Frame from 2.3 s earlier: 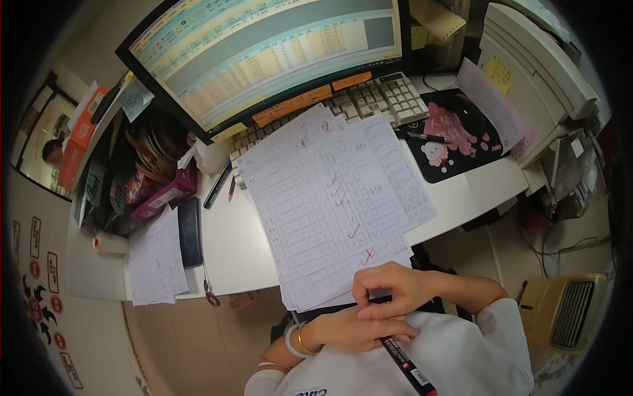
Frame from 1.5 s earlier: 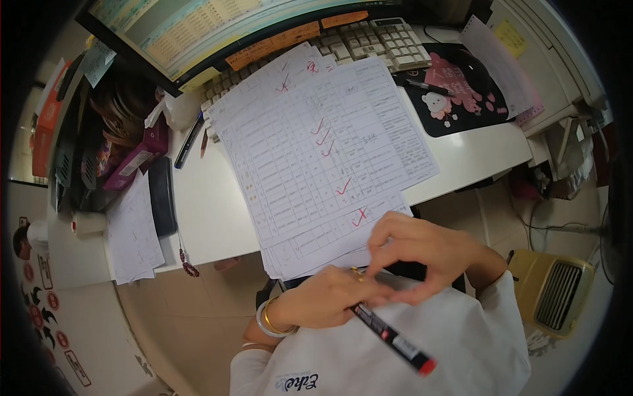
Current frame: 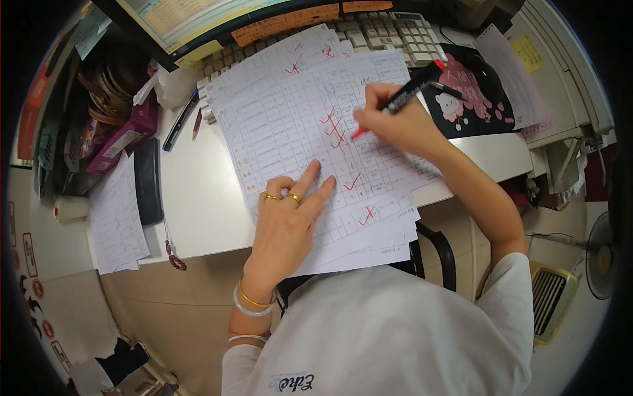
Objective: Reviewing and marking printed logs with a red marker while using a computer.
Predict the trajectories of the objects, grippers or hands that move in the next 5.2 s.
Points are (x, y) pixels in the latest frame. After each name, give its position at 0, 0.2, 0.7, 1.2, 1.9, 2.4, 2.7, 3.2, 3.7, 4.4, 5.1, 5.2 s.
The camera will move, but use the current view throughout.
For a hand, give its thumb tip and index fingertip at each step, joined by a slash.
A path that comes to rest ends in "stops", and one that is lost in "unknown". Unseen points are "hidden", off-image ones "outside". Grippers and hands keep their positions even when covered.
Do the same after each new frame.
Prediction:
red marker with black barrel: (401, 97) (408, 146) (417, 144) (377, 240) (316, 216) (234, 185) (130, 223) (101, 222) (103, 208) (214, 191) (211, 196) (211, 199)
printed log sheet with red ticks: (318, 148) (318, 148) (318, 148) (318, 148) (329, 133) (326, 123) (210, 179) (125, 213) (119, 213) stops
left hand: (310, 212)/(328, 185) (312, 210)/(329, 184) (313, 208)/(323, 178) (354, 257)/(342, 199) (275, 234)/(297, 199) (245, 205)/(239, 182) (142, 224)/(141, 216) (103, 240)/(103, 234) (108, 226)/(93, 212) (203, 201)/(199, 182) (201, 204)/(201, 186) (202, 203)/(203, 187)
right hand: (352, 123)/(375, 127) (358, 167)/(380, 168) (365, 162)/(382, 160) (334, 280)/(331, 255) (410, 102)/(424, 101) (461, 94)/(459, 104) (463, 87)/(464, 89) (473, 83)/(477, 63) (471, 82)/(473, 62) (469, 78)/(472, 60) (465, 74)/(468, 54) (466, 74)/(469, 55)

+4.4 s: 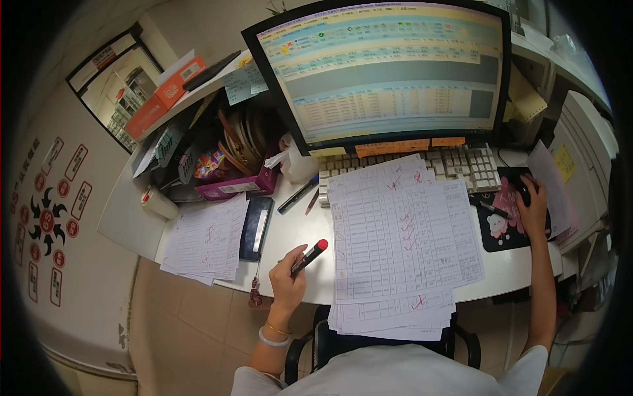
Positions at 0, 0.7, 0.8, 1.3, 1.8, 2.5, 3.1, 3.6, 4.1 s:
red marker with black barrel: (309, 257) (303, 261) (303, 263) (334, 286) (351, 289) (351, 287) (351, 287) (349, 290) (341, 288)
left hand: (297, 262)/(300, 247) (294, 263)/(299, 250) (295, 263)/(301, 252) (320, 271)/(332, 261) (331, 285)/(349, 268) (336, 281)/(349, 266) (335, 281)/(349, 267) (328, 285)/(348, 267) (329, 278)/(345, 263)

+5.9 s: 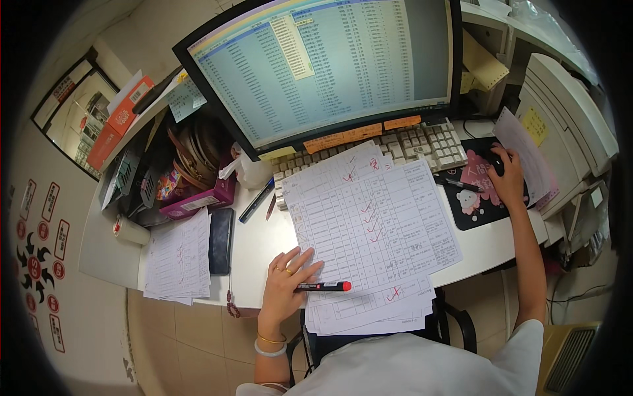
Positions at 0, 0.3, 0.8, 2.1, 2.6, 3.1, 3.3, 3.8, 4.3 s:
red marker with black barrel: (323, 287) (323, 288) (323, 287) (335, 284) (301, 217) (299, 217) (297, 219) (278, 198) (281, 202)
left hand: (303, 283)/(318, 265) (303, 284)/(318, 265) (302, 285)/(317, 265) (300, 282)/(321, 260) (278, 222)/(284, 196) (274, 225)/(285, 201) (273, 229)/(282, 199) (268, 222)/(258, 180) (270, 223)/(266, 179)

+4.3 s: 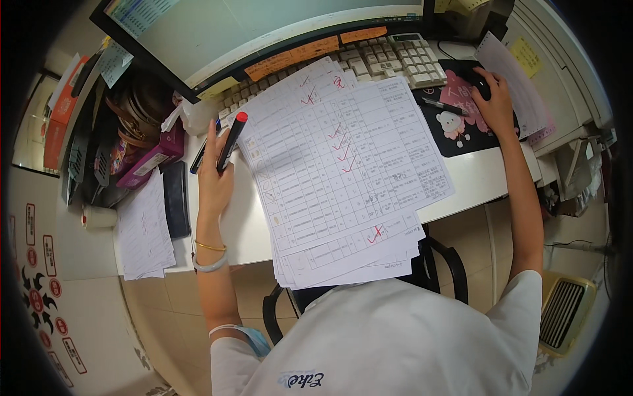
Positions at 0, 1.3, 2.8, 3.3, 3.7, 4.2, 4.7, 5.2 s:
red marker with black barrel: (230, 142) (239, 145) (351, 261) (345, 260) stops
left hand: (222, 169)/(209, 119) (228, 171)/(211, 123) (303, 258)/(334, 222) (303, 255)/(332, 222) (302, 257)/(331, 223) (302, 255)/(330, 222) (305, 251)/(329, 224) (307, 255)/(332, 222)

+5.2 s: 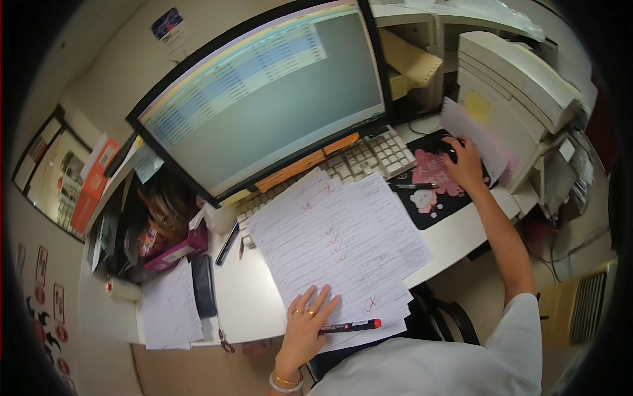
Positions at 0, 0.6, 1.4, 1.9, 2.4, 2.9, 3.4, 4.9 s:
red marker with black barrel: (350, 327) (359, 323) (356, 327) (370, 336) (392, 215) (359, 214) (364, 214) (216, 304)
printed log sheet with red ticks: (338, 248) (338, 248) (338, 248) (338, 248) (338, 248) (338, 248) (338, 248) (321, 269)
left hand: (318, 327)/(336, 298) (321, 328)/(340, 298) (319, 328)/(338, 301) (341, 327)/(345, 308) (324, 316)/(325, 292) (321, 307)/(330, 287) (319, 307)/(329, 287) (255, 311)/(260, 293)
right hand: (444, 157)/(444, 139) (449, 158)/(448, 139) (448, 158)/(447, 139) (404, 281)/(388, 251) (362, 228)/(363, 232) (331, 225)/(340, 226) (344, 236)/(356, 237) (370, 307)/(365, 302)

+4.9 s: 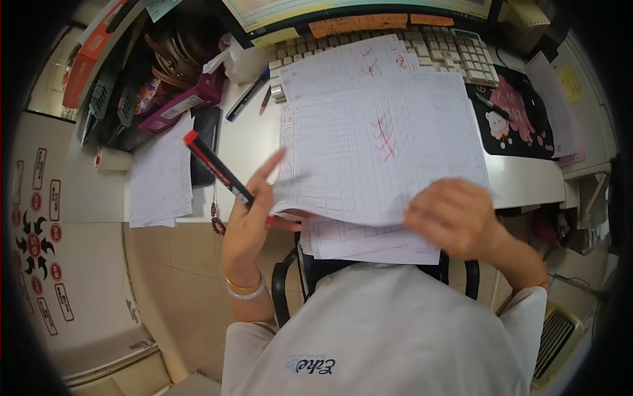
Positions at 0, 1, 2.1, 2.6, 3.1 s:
red marker with black barrel: (219, 169) (142, 189) (135, 199) stops
printed log sheet with red ticks: (378, 148) (169, 172) (170, 171) (170, 171) (176, 166)
left hand: (272, 185)/(281, 161) (141, 206)/(143, 200) (143, 214)/(140, 205) (143, 212)/(141, 206) (139, 206)/(137, 203)
right hand: (420, 219)/(418, 210) (520, 103)/(525, 84) (518, 104)/(520, 86) (519, 102)/(521, 86) (521, 100)/(522, 84)

